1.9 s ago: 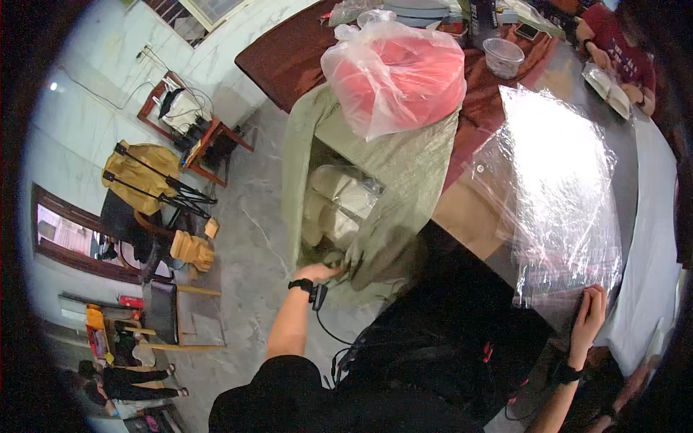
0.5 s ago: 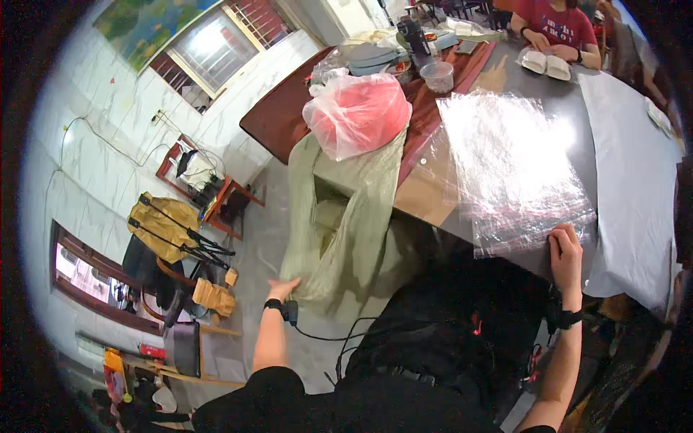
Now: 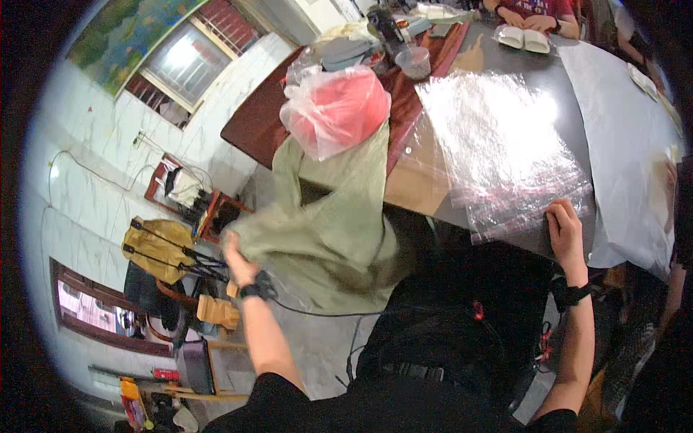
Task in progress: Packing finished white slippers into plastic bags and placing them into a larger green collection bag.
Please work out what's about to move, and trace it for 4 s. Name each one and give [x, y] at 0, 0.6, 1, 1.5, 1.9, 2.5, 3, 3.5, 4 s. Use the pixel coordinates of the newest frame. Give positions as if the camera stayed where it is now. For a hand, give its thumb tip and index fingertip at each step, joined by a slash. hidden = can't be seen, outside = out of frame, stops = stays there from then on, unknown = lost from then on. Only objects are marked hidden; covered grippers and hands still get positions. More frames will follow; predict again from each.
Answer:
large green woven sack: [323, 227] [324, 233] [333, 230] [333, 223] [328, 226] [320, 210] stops
clear plastic bag: [504, 155] [504, 155] [504, 155] [504, 155] [504, 155] [504, 155] [504, 155] [504, 155] [490, 150]
left hand: [230, 232]/[244, 226] [288, 286]/[274, 282] [291, 269]/[256, 268] [301, 251]/[276, 234] [399, 275]/[400, 274] [371, 270]/[362, 265] [478, 225]/[495, 196] [487, 221]/[497, 183] [461, 205]/[476, 195]
right hand: [552, 213]/[552, 211] [545, 224]/[534, 209] [495, 275]/[486, 261] [485, 321]/[486, 323] [486, 333]/[491, 329] [480, 295]/[476, 284] [550, 243]/[558, 219] [606, 157]/[611, 148] [589, 139]/[590, 135]

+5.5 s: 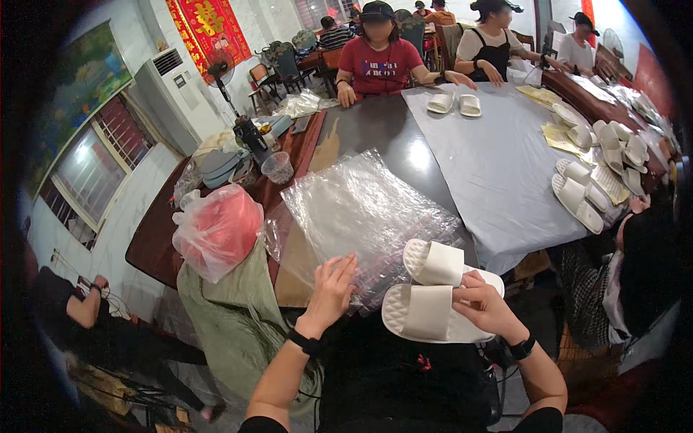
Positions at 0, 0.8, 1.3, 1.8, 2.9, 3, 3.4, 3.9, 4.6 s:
pair of white slippers: [442, 294] [392, 261] [394, 242] [387, 234] [393, 241] [394, 242] [398, 245] [397, 246] [346, 271]
clear plastic bag: [368, 225] [378, 245] [388, 243] [392, 240] [400, 265] [400, 264] [399, 250] [397, 249] [360, 282]
left hand: [353, 290]/[357, 261] [384, 307]/[411, 283] [380, 326]/[409, 305] [384, 338]/[411, 318] [359, 320]/[367, 304] [360, 320]/[364, 306] [353, 294]/[336, 265] [369, 296]/[385, 263] [334, 308]/[336, 289]
right hand: [453, 310]/[447, 301] [397, 274]/[391, 261] [400, 293]/[393, 270] [406, 302]/[391, 280] [466, 297]/[456, 287] [467, 294]/[462, 286] [461, 273]/[469, 261] [454, 272]/[464, 266] [476, 236]/[464, 236]

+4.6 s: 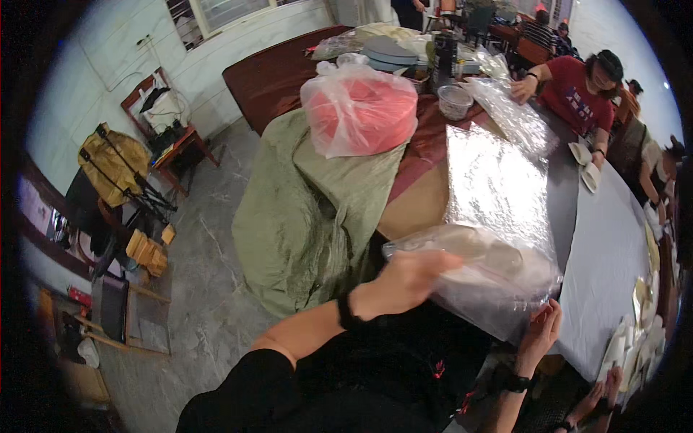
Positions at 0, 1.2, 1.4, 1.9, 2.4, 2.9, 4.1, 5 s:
large green woven sack: [312, 216] [312, 216] [309, 213] [309, 221] [308, 223] [310, 221] [301, 215] [291, 212]
pair of white slippers: [487, 260] [336, 229] [328, 238] [311, 209] stops
clear plastic bag: [482, 276] [335, 228] [327, 237] [312, 209] stops
left hand: [436, 276]/[458, 264] [340, 224]/[337, 227] [329, 241]/[327, 239] [240, 249]/[240, 259] [268, 289]/[249, 271] [286, 307]/[292, 287] [206, 207]/[206, 195] [249, 224]/[241, 218]
right hand: [559, 310]/[551, 301] [532, 310]/[530, 308] [532, 307]/[529, 305] [529, 310]/[527, 307] [527, 309]/[526, 305] [527, 311]/[526, 307] [518, 309]/[519, 304] [521, 306]/[521, 303]

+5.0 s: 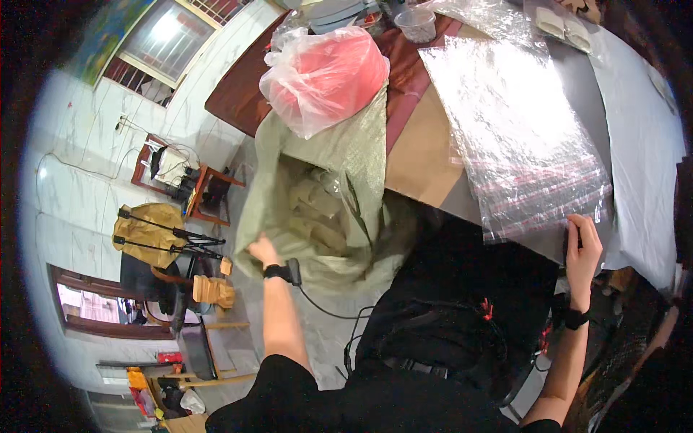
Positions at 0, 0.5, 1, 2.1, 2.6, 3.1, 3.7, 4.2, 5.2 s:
large green woven sack: [319, 200] [334, 186] [324, 190] stops
pair of white slippers: hidden [659, 173] [659, 173] [624, 149] [624, 176] [643, 222] [579, 267] [555, 171] [551, 176]
clear plastic bag: [518, 135] [518, 135] [518, 135] [518, 135] [518, 135] [524, 135] [533, 149] [542, 159] [540, 175]
left hand: [287, 227]/[279, 224] [400, 241]/[385, 220] [458, 208]/[479, 183] [490, 218]/[506, 202] [486, 207]/[515, 204] [506, 205]/[529, 171] [534, 242]/[569, 219] [530, 258]/[575, 245] [523, 266]/[561, 261]
right hand: [575, 225]/[575, 221] [575, 228]/[575, 224] [552, 224]/[554, 205] [624, 168]/[620, 166] [625, 182]/[621, 173] [648, 241]/[649, 227] [573, 285]/[572, 264] [553, 187]/[553, 166] [572, 239]/[584, 222]

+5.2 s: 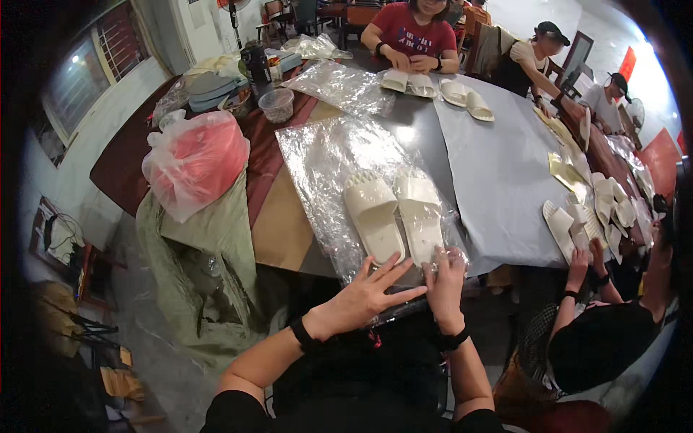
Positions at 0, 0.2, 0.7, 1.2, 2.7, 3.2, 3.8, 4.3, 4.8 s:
large green woven sack: [200, 276] [200, 276] [200, 276] [200, 276] [200, 276] [200, 276] [200, 276] [200, 276] [206, 243]
pair of white slippers: [396, 220] [393, 214] [389, 209] [388, 218] [349, 238] [169, 294] [193, 267] [231, 286] hidden
clear plastic bag: [384, 222] [384, 225] [389, 231] [385, 236] [344, 258] [146, 294] [197, 267] [230, 283] hidden
left hand: [388, 299]/[421, 284] [391, 300]/[418, 292] [347, 320]/[377, 279] [328, 295]/[346, 283] [310, 270]/[314, 254] [139, 329]/[144, 321] [217, 279]/[205, 267] [264, 279]/[255, 274] [321, 226]/[311, 217]
right hand: [429, 264]/[436, 247] [430, 263]/[437, 245] [491, 272]/[485, 249] [461, 299]/[443, 272] [450, 238]/[445, 238] [446, 242]/[442, 241] [452, 245]/[448, 244] [450, 248]/[449, 247] [425, 254]/[425, 238]

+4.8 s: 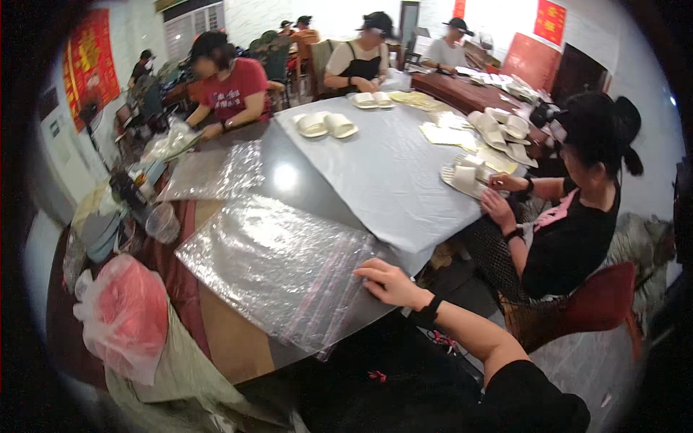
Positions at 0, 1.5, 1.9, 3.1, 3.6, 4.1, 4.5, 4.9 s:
large green woven sack: [184, 395] outside [188, 340] stops
left hand: [262, 313]/[249, 310] outside [241, 410]/[206, 389] [316, 335]/[298, 309] [316, 336]/[304, 311] [316, 341]/[308, 319] [302, 336]/[294, 315] [301, 335]/[296, 315]
right hand: [365, 284]/[356, 272] [345, 282]/[340, 256] [351, 282]/[348, 261] [416, 226]/[419, 209] stops

